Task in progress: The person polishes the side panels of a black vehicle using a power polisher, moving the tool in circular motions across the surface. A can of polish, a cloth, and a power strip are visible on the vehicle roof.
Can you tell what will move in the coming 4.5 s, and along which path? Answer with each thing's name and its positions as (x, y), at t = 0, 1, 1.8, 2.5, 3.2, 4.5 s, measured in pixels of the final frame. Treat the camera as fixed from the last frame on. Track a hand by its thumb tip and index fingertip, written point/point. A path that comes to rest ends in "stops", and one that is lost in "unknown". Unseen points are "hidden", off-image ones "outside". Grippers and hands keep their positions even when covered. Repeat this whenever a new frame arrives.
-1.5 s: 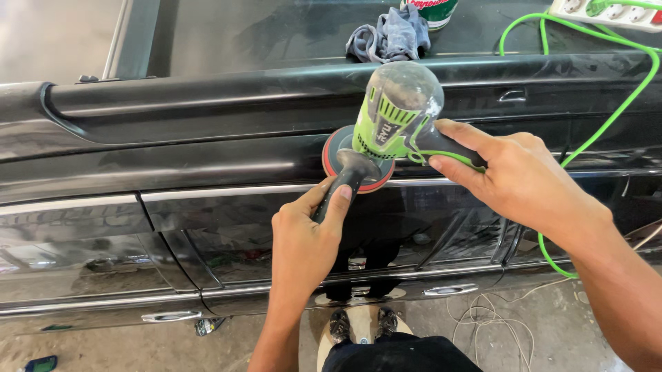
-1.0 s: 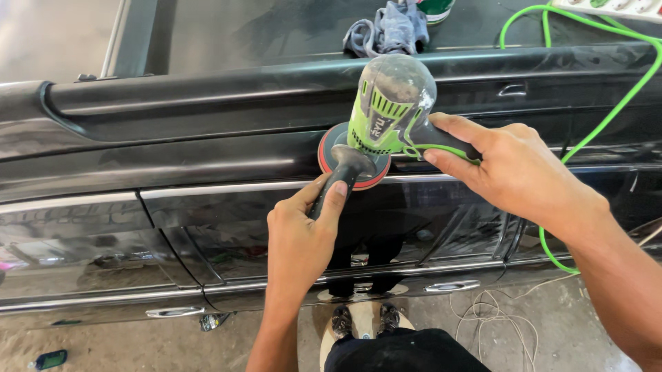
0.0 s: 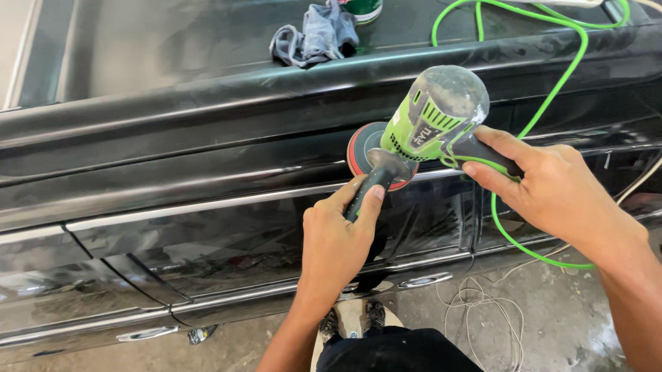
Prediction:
green and grey corded power polisher: (422, 130) (409, 194) (516, 197) (418, 210) (280, 230) (306, 229)
left hand: (378, 188)/(370, 174) (368, 243)/(351, 224) (480, 222)/(448, 221) (374, 238)/(348, 237) (248, 265)/(233, 264) (273, 265)/(251, 272)
right hand: (469, 174)/(480, 133) (437, 244)/(448, 223) (523, 249)/(540, 237) (429, 259)/(443, 249) (311, 277)/(321, 235) (342, 277)/(351, 235)

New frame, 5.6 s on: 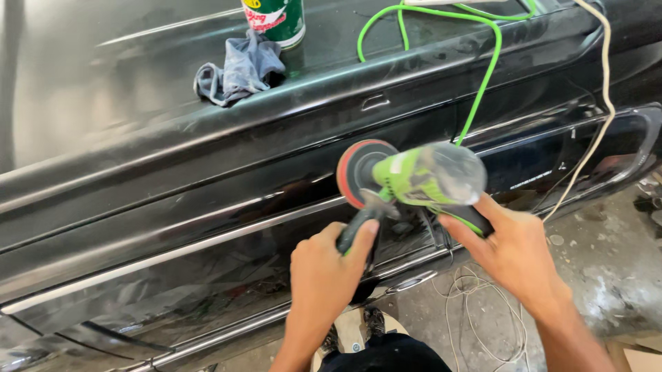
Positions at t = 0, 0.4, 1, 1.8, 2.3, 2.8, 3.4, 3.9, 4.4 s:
green and grey corded power polisher: (408, 180) (375, 165) (418, 147) (457, 145) (427, 198) (304, 251) (390, 235) (307, 258) (233, 280)
left hand: (372, 226)/(355, 241) (340, 224)/(336, 227) (380, 198)/(372, 215) (413, 194)/(402, 210) (384, 232)/(361, 237) (277, 289)/(259, 300) (350, 265)/(313, 276) (265, 292)/(237, 307) (202, 313)/(171, 339)
right hand: (446, 222)/(457, 192) (419, 207)/(430, 171) (459, 192)/(480, 161) (494, 192)/(514, 163) (446, 244)/(461, 226) (344, 291)/(350, 255) (398, 267)/(402, 252) (327, 296)/(325, 283) (256, 319)/(256, 287)

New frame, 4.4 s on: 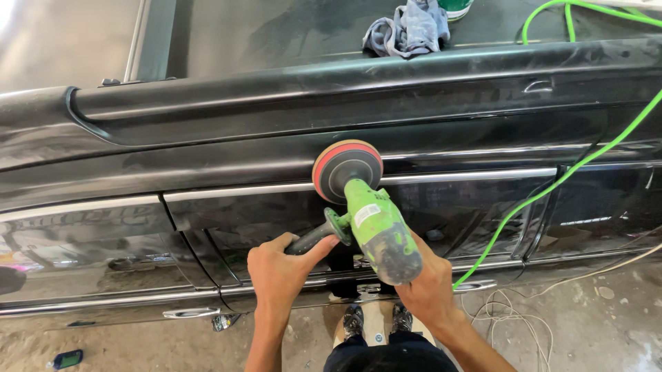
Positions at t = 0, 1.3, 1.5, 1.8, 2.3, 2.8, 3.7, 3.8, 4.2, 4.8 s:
green and grey corded power polisher: (369, 215) (348, 195) (327, 186) (352, 173) (387, 165) (370, 165) (462, 167) (433, 171) (375, 182) (522, 181)
left hand: (333, 238)/(295, 255) (306, 222)/(281, 255) (293, 214)/(273, 251) (313, 204)/(287, 247) (341, 196)/(308, 239) (331, 196)/(301, 239) (421, 190)/(367, 220) (391, 195)/(344, 229) (340, 214)/(307, 250) (485, 200)/(422, 226)
right hand: (387, 257)/(395, 227) (368, 233)/(382, 200) (354, 225)/(370, 201) (377, 211)/(395, 196) (406, 203)/(429, 197) (394, 202)/(415, 194) (467, 208)/(475, 203) (445, 211)/(455, 196) (402, 225)/(417, 198) (524, 224)/(527, 218)

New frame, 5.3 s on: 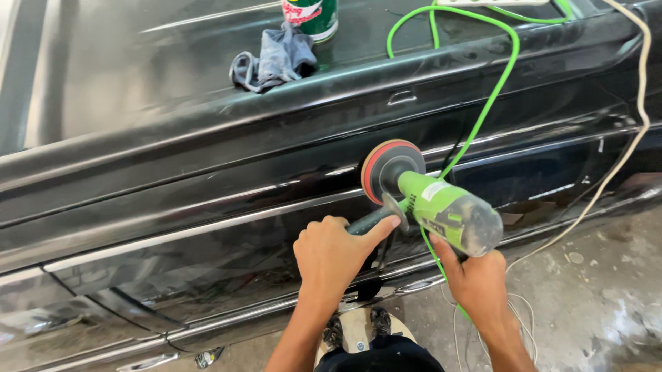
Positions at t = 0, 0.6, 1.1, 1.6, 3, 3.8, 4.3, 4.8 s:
green and grey corded power polisher: (433, 202) (311, 224) (240, 251) (242, 256) (349, 227) (424, 208) (308, 225) (250, 234)
left hand: (395, 224)/(344, 242) (276, 256)/(238, 290) (212, 286)/(189, 314) (210, 290)/(191, 312) (314, 256)/(277, 284) (388, 234)/(340, 253) (275, 257)/(244, 288) (223, 269)/(200, 299)
right hand: (434, 238)/(438, 223) (330, 265)/(333, 252) (262, 291)/(267, 251) (265, 292)/(266, 256) (363, 265)/(363, 249) (423, 240)/(424, 225) (327, 257)/(333, 240) (284, 270)/(285, 232)

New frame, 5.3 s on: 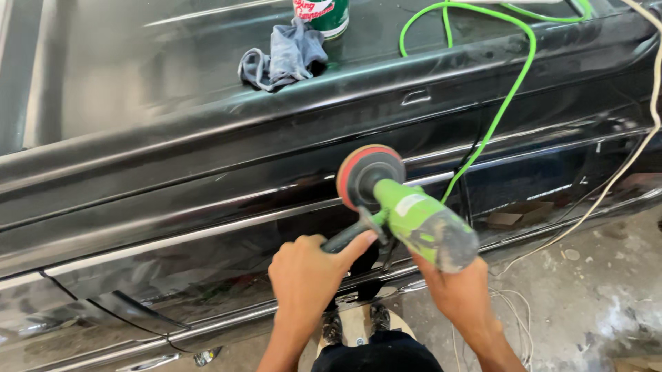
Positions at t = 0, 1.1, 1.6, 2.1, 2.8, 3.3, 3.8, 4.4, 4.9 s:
green and grey corded power polisher: (412, 213) (293, 232) (207, 254) (293, 216) (351, 189) (267, 198) (388, 164) (510, 143) (405, 164)
left hand: (373, 240)/(324, 260) (257, 268)/(229, 300) (179, 292)/(168, 327) (256, 255)/(233, 294) (313, 235)/(285, 236) (245, 249)/(224, 264) (343, 223)/(325, 211) (456, 182)/(427, 170) (358, 208)/(336, 208)
right hand: (416, 249)/(418, 230) (316, 267)/(322, 248) (246, 289)/(242, 257) (307, 252)/(323, 233) (360, 227)/(382, 194) (327, 256)/(320, 211) (437, 218)/(447, 181) (534, 201)/(553, 171) (438, 221)/(455, 188)

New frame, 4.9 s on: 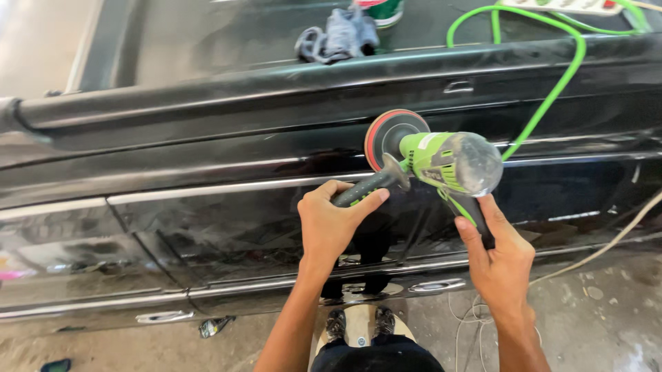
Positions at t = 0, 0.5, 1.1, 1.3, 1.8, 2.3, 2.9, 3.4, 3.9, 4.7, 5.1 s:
green and grey corded power polisher: (435, 158) (296, 170) (263, 204) (303, 201) (417, 190) (522, 184) (408, 196) (315, 202) (237, 215) (361, 181) (455, 160)
left hand: (382, 194)/(359, 193) (259, 213)/(246, 217) (235, 251)/(225, 254) (270, 246)/(256, 248) (372, 227)/(352, 226) (472, 212)/(439, 209) (363, 229)/(345, 223) (274, 240)/(261, 236) (210, 254)/(198, 252) (319, 222)/(306, 226) (401, 198)/(378, 201)
right hand: (460, 220)/(483, 190) (333, 224)/(342, 186) (307, 251)/(307, 210) (344, 251)/(349, 212) (446, 245)/(464, 215) (532, 243)/(558, 220) (433, 247)/(450, 223) (346, 251)/(356, 221) (273, 256)/(275, 220) (398, 236)/(414, 196) (484, 222)/(507, 189)

